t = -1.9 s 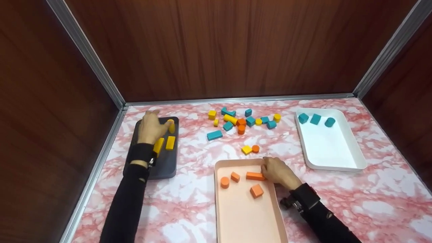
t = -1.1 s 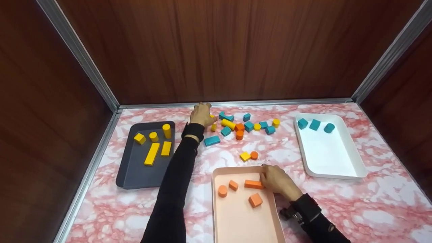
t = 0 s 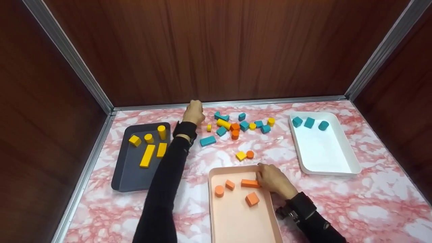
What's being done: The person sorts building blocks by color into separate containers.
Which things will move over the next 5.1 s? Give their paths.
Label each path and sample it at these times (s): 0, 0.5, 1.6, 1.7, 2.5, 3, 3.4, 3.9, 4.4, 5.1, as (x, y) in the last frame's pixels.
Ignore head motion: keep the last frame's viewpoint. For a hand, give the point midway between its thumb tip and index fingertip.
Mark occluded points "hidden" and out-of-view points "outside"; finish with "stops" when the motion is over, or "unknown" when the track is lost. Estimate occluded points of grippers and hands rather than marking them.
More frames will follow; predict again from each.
yellow cube: hidden (171, 121) (138, 152) (138, 152) (136, 154) stops
left hand: (206, 113) (175, 119) (142, 149) (143, 149) (150, 130) (204, 118) (216, 121) (217, 126) (214, 124) (191, 118)

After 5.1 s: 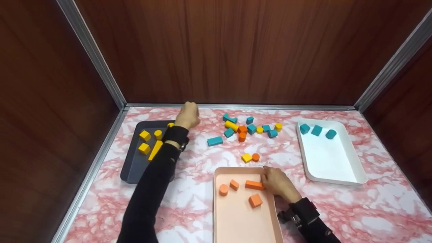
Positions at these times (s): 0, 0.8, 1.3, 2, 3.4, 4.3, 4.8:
long teal rectangular block: (215, 141) (215, 141) (215, 141) (215, 141) (215, 141) (222, 140) (219, 128)
left hand: (201, 117) (150, 145) (143, 150) (144, 153) (225, 138) (223, 138) (225, 126)

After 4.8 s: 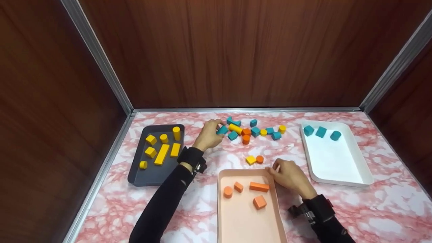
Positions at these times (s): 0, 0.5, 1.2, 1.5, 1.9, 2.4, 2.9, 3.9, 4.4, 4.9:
long teal rectangular block: (222, 130) (238, 138) (247, 145) (248, 145) (259, 142) (304, 123) (314, 135) (313, 145) stops
left hand: (229, 129) (244, 133) (250, 142) (247, 144) (226, 168) stops
right hand: (273, 168) (257, 143) (250, 143) (252, 143) (262, 137) (302, 119) (315, 134) (314, 136) (276, 138) (258, 159)

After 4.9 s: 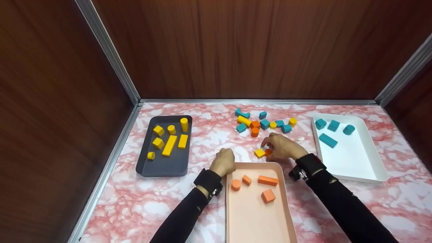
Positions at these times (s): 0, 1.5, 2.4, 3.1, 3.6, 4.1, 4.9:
short orange cylinder: (269, 153) (254, 184) (252, 198) stops
teal cube: (286, 128) (286, 128) (286, 128) (286, 128) (286, 128) (286, 130) (300, 119)
right hand: (267, 152) (254, 184) (251, 197) (272, 130) (282, 126) (284, 130) (300, 118)

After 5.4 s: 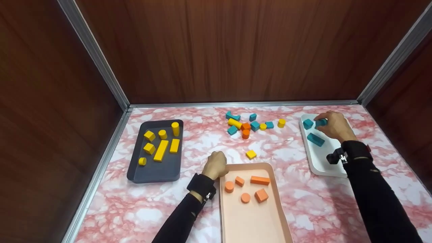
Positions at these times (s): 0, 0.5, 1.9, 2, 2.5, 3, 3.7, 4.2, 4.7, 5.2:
teal cube: (321, 123) (332, 134) stops
short yellow cylinder: (281, 123) (281, 123) (281, 123) (281, 123) (281, 123) (281, 123) (284, 122) (282, 119) (260, 134) (251, 149)
left hand: (228, 166) (228, 166) (228, 167) (228, 167) (228, 167) (227, 166) (227, 166) (227, 166) (247, 141) (257, 144)
right hand: (320, 122) (332, 134) (328, 125) (323, 122) (292, 116) (281, 123) (285, 122) (282, 118) (264, 133) (256, 150)

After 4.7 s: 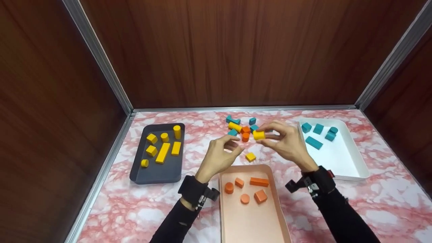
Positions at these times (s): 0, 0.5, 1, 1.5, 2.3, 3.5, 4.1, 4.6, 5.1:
short yellow cylinder: (259, 135) (250, 149) (232, 144) (187, 140) hidden hidden (170, 159) stops
left hand: (246, 142) (255, 144) (237, 141) (193, 137) (178, 156) (212, 130) (243, 128) stops
right hand: (262, 135) (254, 150) (253, 149) (268, 171) stops

